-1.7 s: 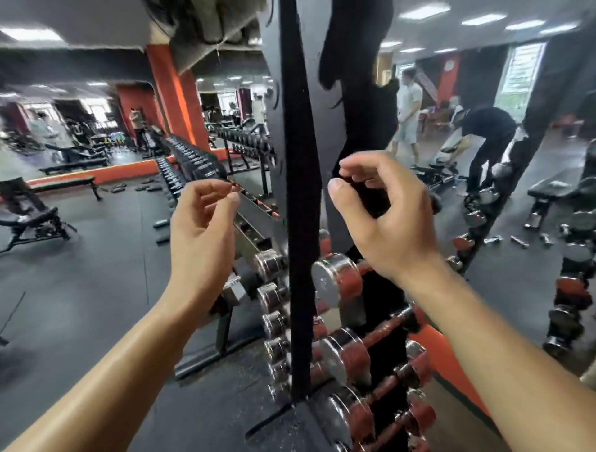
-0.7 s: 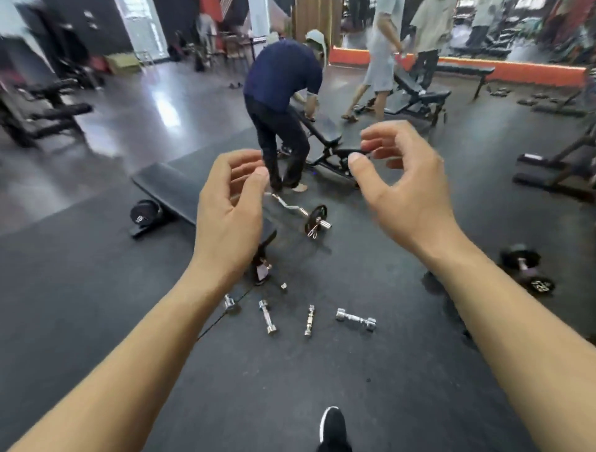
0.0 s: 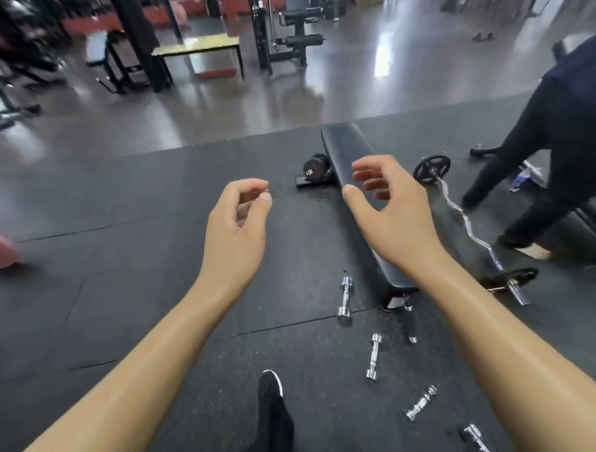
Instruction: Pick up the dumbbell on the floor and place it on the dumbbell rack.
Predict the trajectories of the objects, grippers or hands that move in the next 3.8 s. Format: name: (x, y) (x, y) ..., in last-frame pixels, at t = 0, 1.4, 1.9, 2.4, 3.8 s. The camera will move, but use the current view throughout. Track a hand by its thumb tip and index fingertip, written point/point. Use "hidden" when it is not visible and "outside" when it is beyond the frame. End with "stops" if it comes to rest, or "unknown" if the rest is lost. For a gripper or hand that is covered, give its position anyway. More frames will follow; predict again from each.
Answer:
chrome 4 kg dumbbell: (346, 298) (346, 298) (346, 298) (344, 295) (336, 284)
left hand: (262, 193)/(269, 185) (379, 142)/(382, 139) (353, 234)/(354, 234) (351, 279)/(352, 279) (340, 269)/(350, 269)
right hand: (348, 190)/(350, 171) (394, 165)/(402, 162) (358, 259)/(363, 264) (346, 308)/(347, 317) (330, 283)/(338, 297)

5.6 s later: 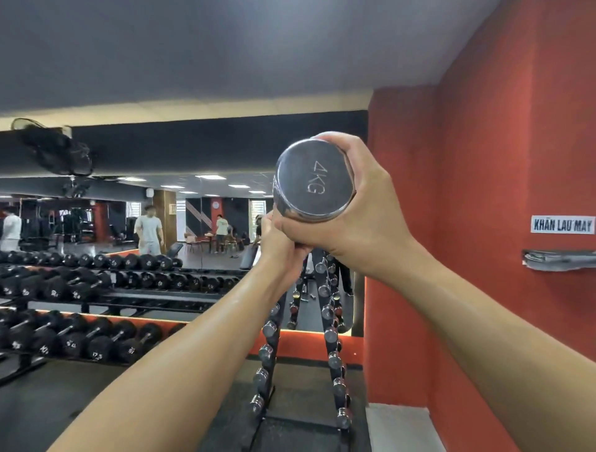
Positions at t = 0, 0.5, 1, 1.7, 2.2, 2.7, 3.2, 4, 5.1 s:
chrome 4 kg dumbbell: (312, 184) (283, 245) (294, 263) (344, 237) (377, 238) (329, 235) (292, 238) (279, 253) (278, 259)
right hand: (283, 221)/(315, 148) (296, 283)/(270, 207) (309, 298)/(285, 228) (368, 236)/(390, 214) (396, 234)/(400, 223) (342, 232)/(348, 223) (301, 236)/(309, 230) (289, 250)/(291, 249) (280, 259)/(285, 260)

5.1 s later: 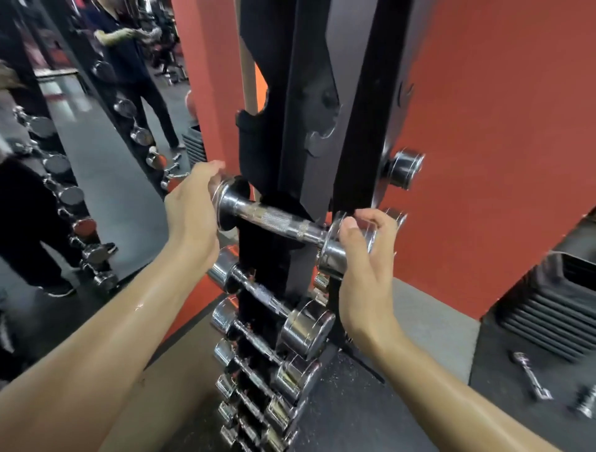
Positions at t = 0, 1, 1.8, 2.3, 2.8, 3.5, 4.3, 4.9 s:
chrome 4 kg dumbbell: (284, 225) (287, 242) stops
left hand: (225, 162)/(228, 173) (257, 178)/(259, 169) outside outside outside outside outside outside
right hand: (344, 227)/(347, 215) (395, 200)/(389, 214) outside unknown

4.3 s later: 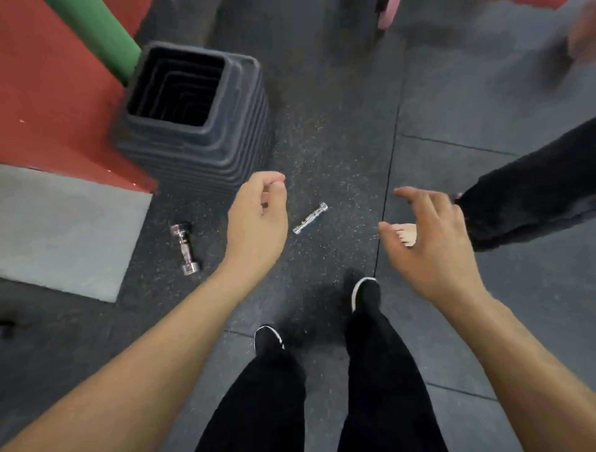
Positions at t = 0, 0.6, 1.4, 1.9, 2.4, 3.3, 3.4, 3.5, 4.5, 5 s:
small chrome 1 kg dumbbell: (310, 218) (310, 218) (315, 222) (301, 74) hidden hidden hidden hidden hidden hidden
left hand: (277, 184)/(286, 179) (295, 223)/(293, 220) (301, 231)/(300, 224) (271, 107)/(249, 69) unknown
right hand: (383, 226)/(398, 192) (322, 215)/(325, 201) (328, 212)/(331, 208) (340, 58)/(346, 52) unknown

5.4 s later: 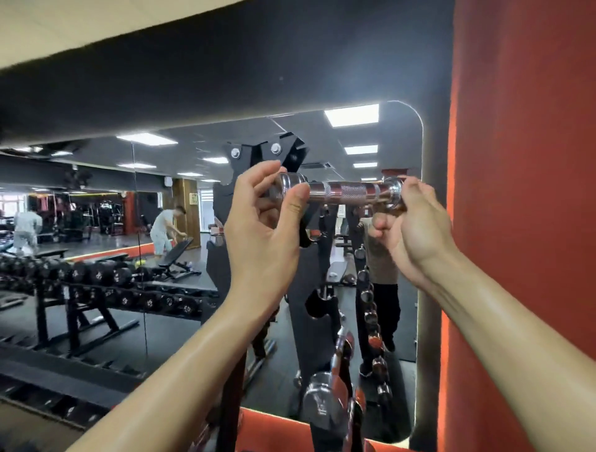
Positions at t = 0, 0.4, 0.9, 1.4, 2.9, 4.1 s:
small chrome 1 kg dumbbell: (343, 193) (306, 164) (293, 177) (309, 178) hidden hidden
left hand: (298, 185)/(279, 163) (293, 157)/(279, 148) (301, 167)/(289, 161) (295, 166)/(288, 155) unknown
right hand: (404, 184)/(395, 182) (351, 154)/(342, 156) (313, 170)/(302, 172) (323, 171)/(317, 169) unknown

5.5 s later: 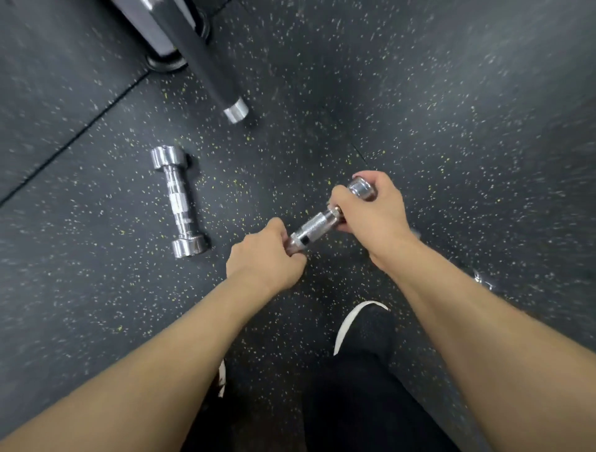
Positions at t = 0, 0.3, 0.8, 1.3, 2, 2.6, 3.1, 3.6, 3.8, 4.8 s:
small chrome 1 kg dumbbell: (319, 225) outside hidden hidden hidden hidden hidden hidden hidden hidden

